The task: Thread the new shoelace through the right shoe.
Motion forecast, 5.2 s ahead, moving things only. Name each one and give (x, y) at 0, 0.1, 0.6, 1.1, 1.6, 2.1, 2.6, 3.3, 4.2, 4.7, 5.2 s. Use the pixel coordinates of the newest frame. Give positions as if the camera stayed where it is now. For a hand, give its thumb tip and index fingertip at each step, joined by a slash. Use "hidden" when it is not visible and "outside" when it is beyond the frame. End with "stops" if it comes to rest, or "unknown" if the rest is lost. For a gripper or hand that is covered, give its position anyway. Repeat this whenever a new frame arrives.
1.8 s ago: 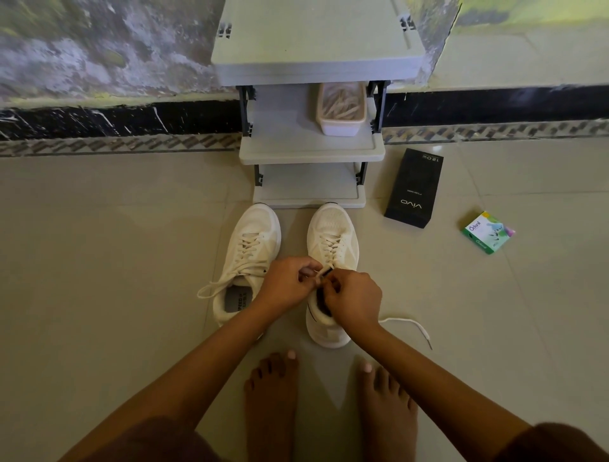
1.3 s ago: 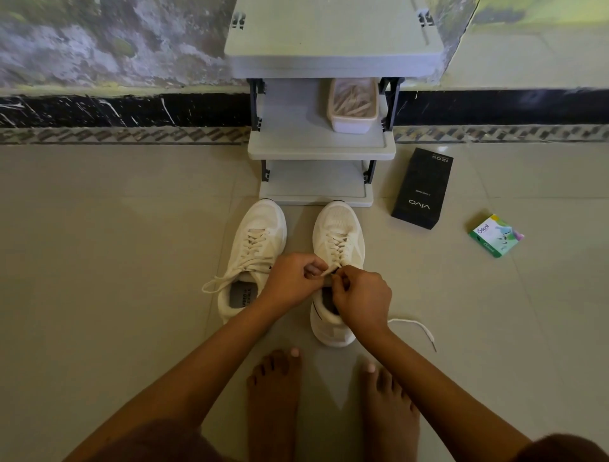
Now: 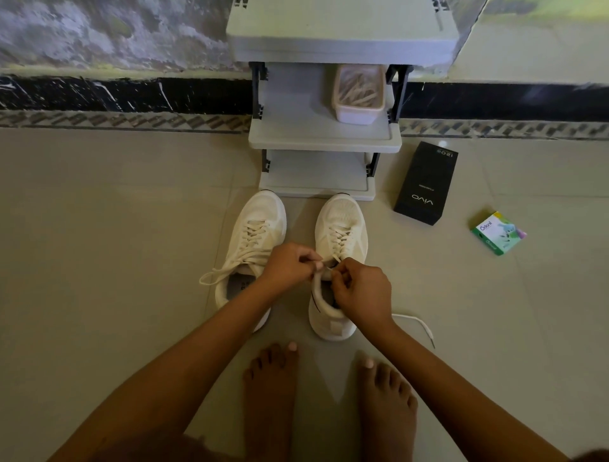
white shoelace: (331, 261) (331, 262) (331, 260) (330, 258) (325, 253) (330, 256) (339, 256) (343, 251) (367, 162) (358, 173) (333, 214)
left hand: (318, 263)/(320, 261) (315, 264)/(318, 263) (316, 264)/(324, 262) (316, 259)/(325, 255) (306, 214)/(314, 223) (312, 233)/(315, 252) (332, 258)/(331, 246) (298, 187)/(313, 191) (375, 51)/(383, 42) (357, 81)/(364, 74) (334, 183)/(341, 177)
right hand: (335, 267)/(336, 274) (333, 266)/(335, 273) (333, 261)/(334, 270) (334, 262)/(330, 266) (338, 277)/(345, 242) (340, 275)/(356, 260) (356, 259)/(353, 266) (376, 209)/(366, 229) (393, 66)/(386, 60) (382, 92)/(371, 99) (349, 195)/(342, 194)

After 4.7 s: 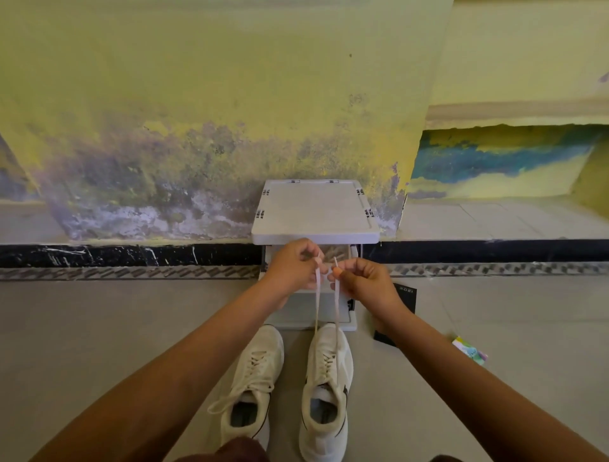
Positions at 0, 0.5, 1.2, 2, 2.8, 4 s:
white shoelace: (327, 310) (317, 339) (325, 351) (327, 352) (333, 351) (325, 379)
left hand: (322, 260)/(325, 258) (317, 316)/(321, 312) (313, 326)/(321, 329) (321, 339)/(316, 331) (336, 341)/(334, 335) (302, 375)/(304, 356)
right hand: (334, 266)/(329, 271) (327, 324)/(322, 323) (324, 339)/(327, 343) (328, 338)/(328, 340) (334, 341)/(330, 343) (344, 383)/(345, 363)

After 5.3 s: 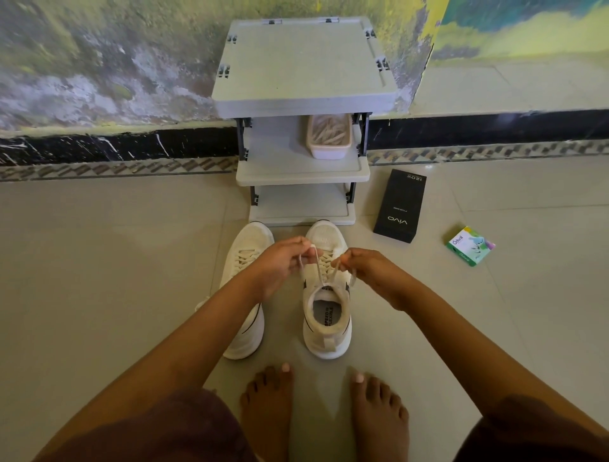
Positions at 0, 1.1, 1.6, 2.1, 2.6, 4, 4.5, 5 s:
white shoelace: (325, 271) (328, 270) (325, 269) (329, 272) (324, 270) (323, 285) (322, 286) (317, 285)
left hand: (308, 242)/(317, 253) (328, 271)/(337, 262) (324, 260)/(321, 262) (328, 280)/(332, 280) (334, 279)/(327, 261) (275, 277)/(281, 277) (277, 281)/(281, 281) (276, 275)/(279, 278)
right hand: (338, 258)/(334, 267) (329, 259)/(334, 264) (327, 270)/(330, 269) (330, 268)/(334, 265) (333, 269)/(338, 270) (355, 278)/(364, 283) (354, 281)/(363, 286) (346, 277)/(353, 276)

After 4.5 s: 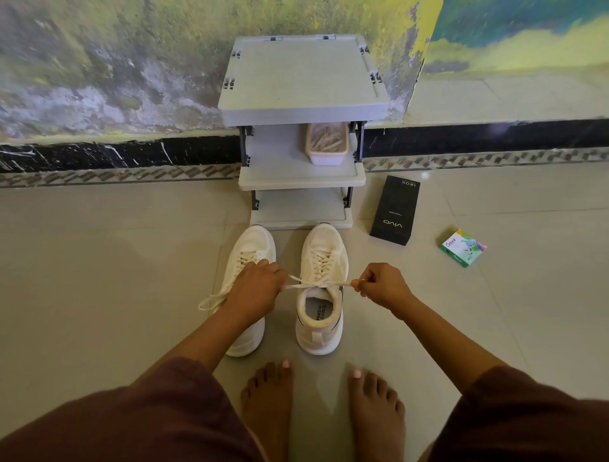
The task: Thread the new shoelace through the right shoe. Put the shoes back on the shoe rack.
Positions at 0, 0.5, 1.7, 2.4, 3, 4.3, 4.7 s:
white sneaker: (322, 289) (322, 289) (334, 260) (344, 29) (324, 55) (318, 67) (318, 67)
white sneaker: (246, 288) (246, 288) (272, 261) (254, 10) (266, 44) hidden hidden
white shoelace: (321, 284) (315, 283) outside outside outside hidden hidden
black Vivo phone box: (396, 210) (396, 210) (396, 210) (396, 210) (396, 210) (398, 205) (408, 185)
small green and white box: (462, 248) (462, 248) (462, 248) (462, 248) hidden (461, 241) (472, 204)
left hand: (277, 280)/(281, 280) (276, 274)/(279, 277) (288, 302)/(291, 267) (274, 36)/outside (278, 52)/(266, 29) (420, 232)/(402, 198) (427, 203)/(412, 177)
right hand: (351, 280)/(360, 284) (343, 277)/(350, 276) (315, 306)/(308, 279) (332, 43)/(344, 33) (314, 47)/(318, 42) (451, 258)/(472, 230) (456, 218)/(481, 203)

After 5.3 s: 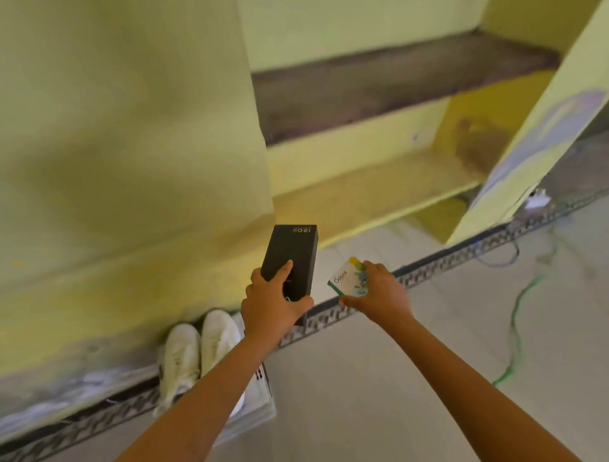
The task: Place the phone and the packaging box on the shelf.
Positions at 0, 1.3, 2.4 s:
black Vivo phone box: (289, 270) (279, 71) (264, 80)
small green and white box: (350, 279) (338, 63) (282, 75)
left hand: (308, 293)/(288, 258) (309, 74)/(273, 57) (291, 108)/(265, 74)
right hand: (337, 296)/(361, 262) (332, 78)/(342, 58) (290, 87)/(274, 71)

